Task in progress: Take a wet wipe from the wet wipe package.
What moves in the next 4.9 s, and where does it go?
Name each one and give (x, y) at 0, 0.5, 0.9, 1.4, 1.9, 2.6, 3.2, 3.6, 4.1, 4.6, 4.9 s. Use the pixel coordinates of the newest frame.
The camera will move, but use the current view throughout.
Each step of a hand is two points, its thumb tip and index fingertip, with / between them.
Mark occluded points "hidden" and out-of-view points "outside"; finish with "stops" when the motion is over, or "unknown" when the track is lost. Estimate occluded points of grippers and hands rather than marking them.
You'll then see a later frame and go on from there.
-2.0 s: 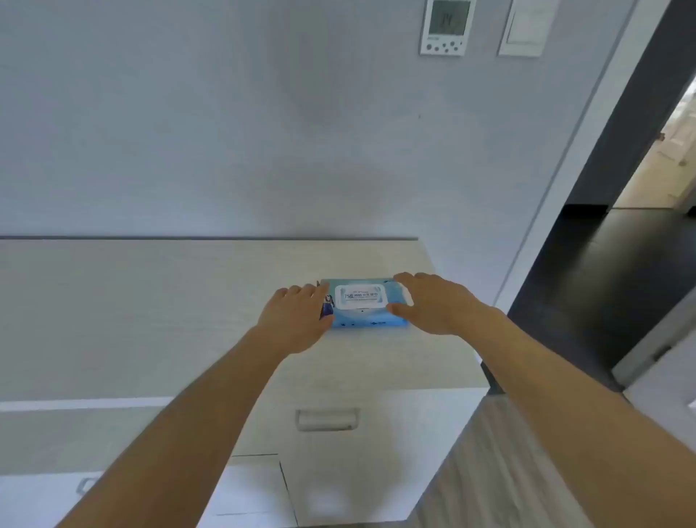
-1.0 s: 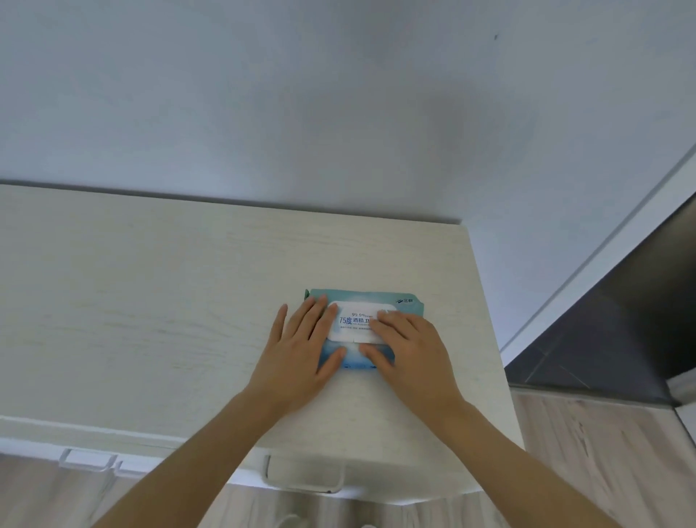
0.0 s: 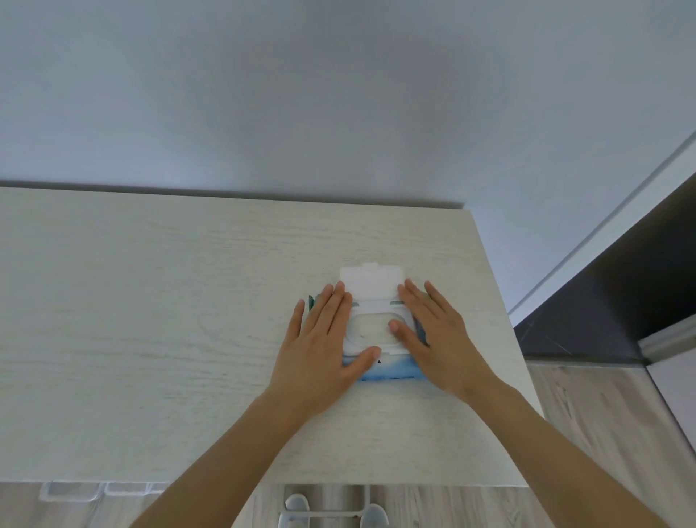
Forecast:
left hand: (374, 347)/(343, 282) (376, 347)/(343, 283) (378, 347)/(354, 285) (353, 318)/(345, 267) (361, 340)/(352, 296) (365, 342)/(354, 295) (365, 340)/(354, 293) stops
right hand: (392, 320)/(398, 281) (396, 335)/(400, 323) (391, 325)/(394, 332) (388, 320)/(390, 303) (371, 332)/(371, 326) (368, 330)/(372, 332) (371, 326)/(370, 331) (364, 325)/(357, 315) (374, 313)/(367, 318) (371, 321)/(368, 321) (371, 320)/(368, 320)

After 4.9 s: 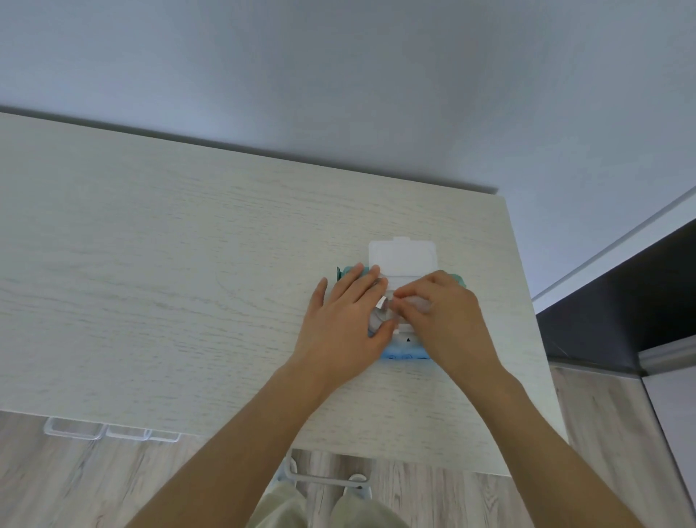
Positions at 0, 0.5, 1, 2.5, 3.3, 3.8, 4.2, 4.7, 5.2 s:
white wet wipe: hidden hidden (415, 306) (428, 314) (456, 317) (451, 329) (434, 320) (433, 317) (428, 321)
left hand: (394, 314)/(384, 268) (398, 314)/(385, 269) (399, 311)/(384, 268) (413, 327)/(393, 279) (418, 341)/(409, 305) (420, 310)/(409, 272) (405, 291)/(406, 272) (395, 279)/(397, 260) (395, 278)/(394, 256)
right hand: (398, 296)/(394, 296) (402, 302)/(400, 290) (394, 302)/(400, 295) (418, 309)/(411, 306) (451, 302)/(439, 292) (443, 322)/(430, 303) (424, 311)/(415, 295) (424, 304)/(405, 292) (418, 313)/(398, 289)

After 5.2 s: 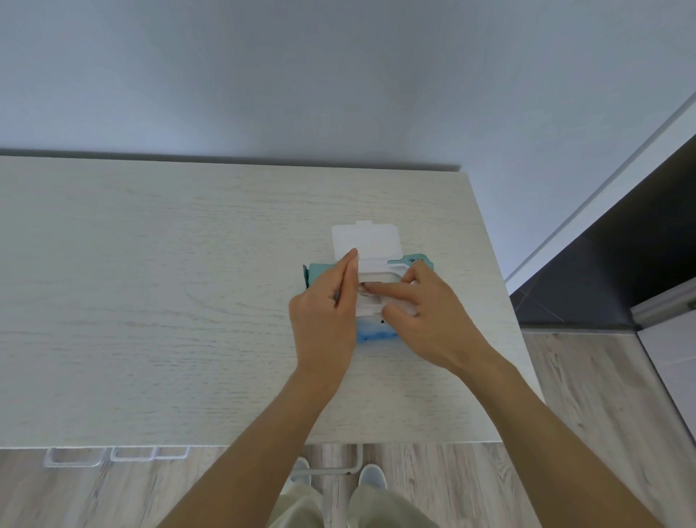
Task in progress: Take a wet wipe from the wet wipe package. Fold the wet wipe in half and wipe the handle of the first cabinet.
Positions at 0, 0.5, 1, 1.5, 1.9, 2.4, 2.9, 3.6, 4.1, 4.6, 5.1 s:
blue wet wipe package with white flip lid: (371, 302) (372, 300) (372, 302) (380, 298) (376, 294) (376, 286) stops
white wet wipe: (394, 303) (416, 296) (421, 311) (462, 266) (449, 264) (421, 297) (406, 327) (369, 398) (361, 398) (368, 381) (366, 372)
left hand: (353, 265)/(349, 244) (383, 285)/(372, 257) (379, 297)/(359, 244) (354, 245)/(364, 232) (378, 319)/(366, 294) (416, 303)/(408, 273) (376, 334)/(384, 327) (334, 373)/(334, 359) (356, 404)/(342, 376) (348, 364)/(350, 357) (364, 388)/(360, 360)
right hand: (383, 296)/(361, 277) (418, 276)/(394, 262) (400, 303)/(379, 290) (451, 254)/(450, 225) (437, 246)/(444, 221) (418, 273)/(416, 241) (412, 331)/(415, 290) (386, 362)/(394, 372) (364, 391)/(353, 365) (377, 358)/(379, 364) (370, 382)/(373, 354)

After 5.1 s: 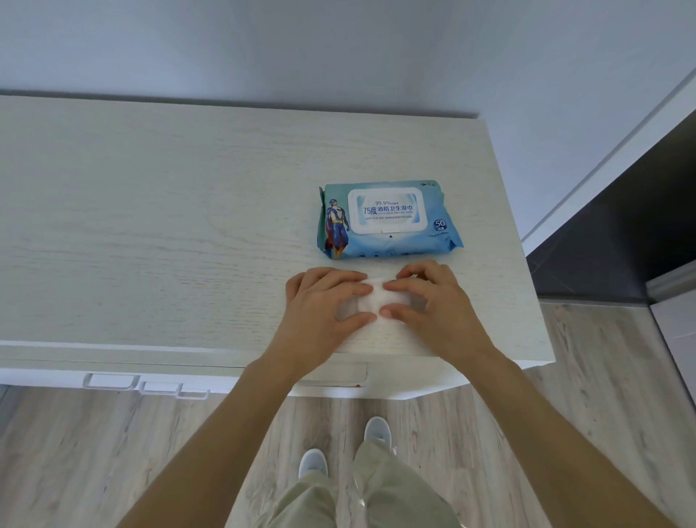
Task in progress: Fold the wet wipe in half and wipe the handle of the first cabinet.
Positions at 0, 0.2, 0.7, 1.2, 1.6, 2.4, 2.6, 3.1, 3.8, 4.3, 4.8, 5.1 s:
white wet wipe: (376, 297) (379, 299) (379, 292) (376, 344) (385, 396) (383, 389) (370, 392) (375, 393) (376, 395) (375, 398) (370, 398) (370, 394)
left hand: (374, 311)/(371, 287) (368, 291)/(368, 287) (368, 286)/(365, 280) (318, 347)/(313, 319) (306, 409)/(296, 359) (328, 370)/(279, 353) (326, 365)/(278, 340) (320, 375)/(273, 347) (323, 366)/(275, 342) (321, 368)/(274, 348) stops
right hand: (380, 307)/(383, 283) (383, 294)/(388, 295) (378, 282)/(393, 287) (377, 332)/(363, 331) (373, 381)/(375, 386) (371, 375)/(367, 383) (377, 398)/(365, 365) (369, 389)/(374, 384) (370, 387)/(371, 390) (365, 391)/(373, 389) (360, 389)/(368, 393) (362, 382)/(364, 390)

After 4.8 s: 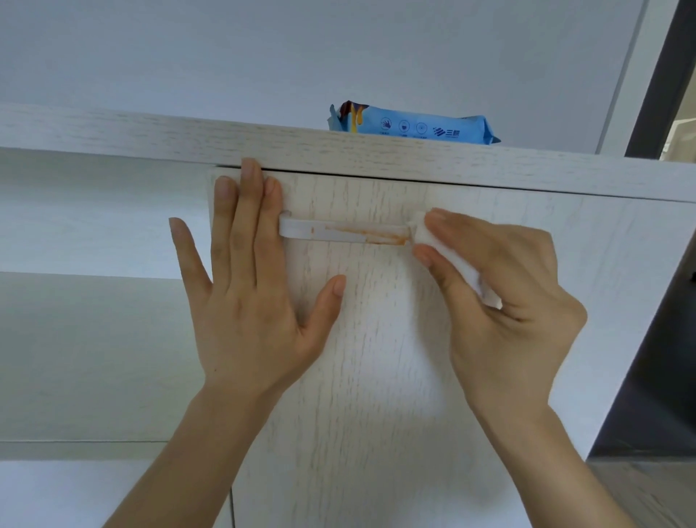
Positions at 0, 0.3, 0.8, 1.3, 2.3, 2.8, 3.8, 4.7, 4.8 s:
white wet wipe: (450, 256) (448, 252) (449, 253) (446, 255) (412, 252) (433, 251) (391, 243) (351, 237) (355, 241)
left hand: (332, 257)/(256, 174) (336, 255)/(257, 174) (333, 255)/(255, 175) (313, 251)/(253, 182) (293, 265)/(251, 189) (289, 267)/(253, 192) (282, 270)/(253, 198) (288, 272)/(257, 198) (288, 271)/(257, 200)
right hand: (425, 246)/(448, 211) (425, 241)/(437, 212) (416, 241)/(427, 213) (410, 241)/(421, 212) (381, 240)/(384, 215) (405, 237)/(416, 208) (369, 222)/(364, 212) (344, 225)/(344, 209) (344, 227)/(344, 214)

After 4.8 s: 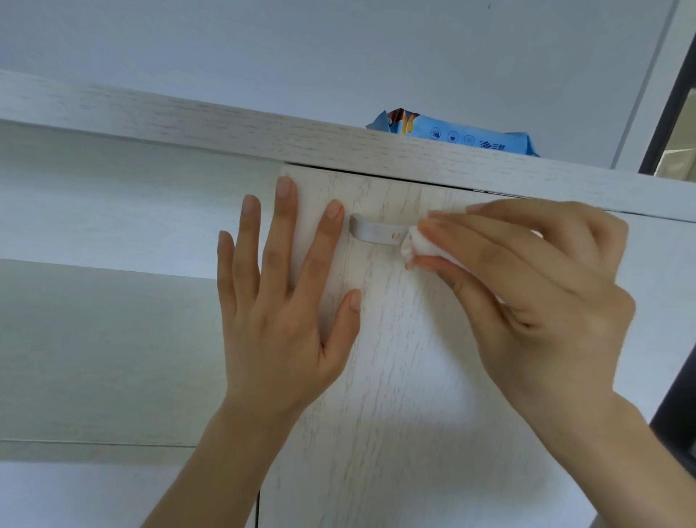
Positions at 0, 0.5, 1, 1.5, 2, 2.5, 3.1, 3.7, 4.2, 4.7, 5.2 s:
white wet wipe: (436, 249) (456, 242) (396, 242) (407, 252) (394, 240) (363, 237) (429, 258) (539, 245) (539, 254) (411, 223) (214, 345)
left hand: (349, 275)/(324, 201) (342, 277)/(320, 203) (340, 276)/(323, 206) (337, 276)/(324, 206) (334, 274)/(297, 200) (329, 274)/(298, 202) (338, 273)/(295, 198) (338, 274)/(290, 199) (346, 274)/(302, 199) (340, 301)/(327, 233) (140, 414)/(97, 360)
right hand: (427, 234)/(423, 221) (437, 235)/(425, 226) (390, 237)/(381, 223) (385, 237)/(385, 216) (350, 217)/(367, 214) (330, 204)/(350, 214) (406, 218)/(417, 227) (538, 215)/(533, 211) (528, 226)/(542, 209) (379, 194)/(378, 180) (172, 338)/(165, 334)

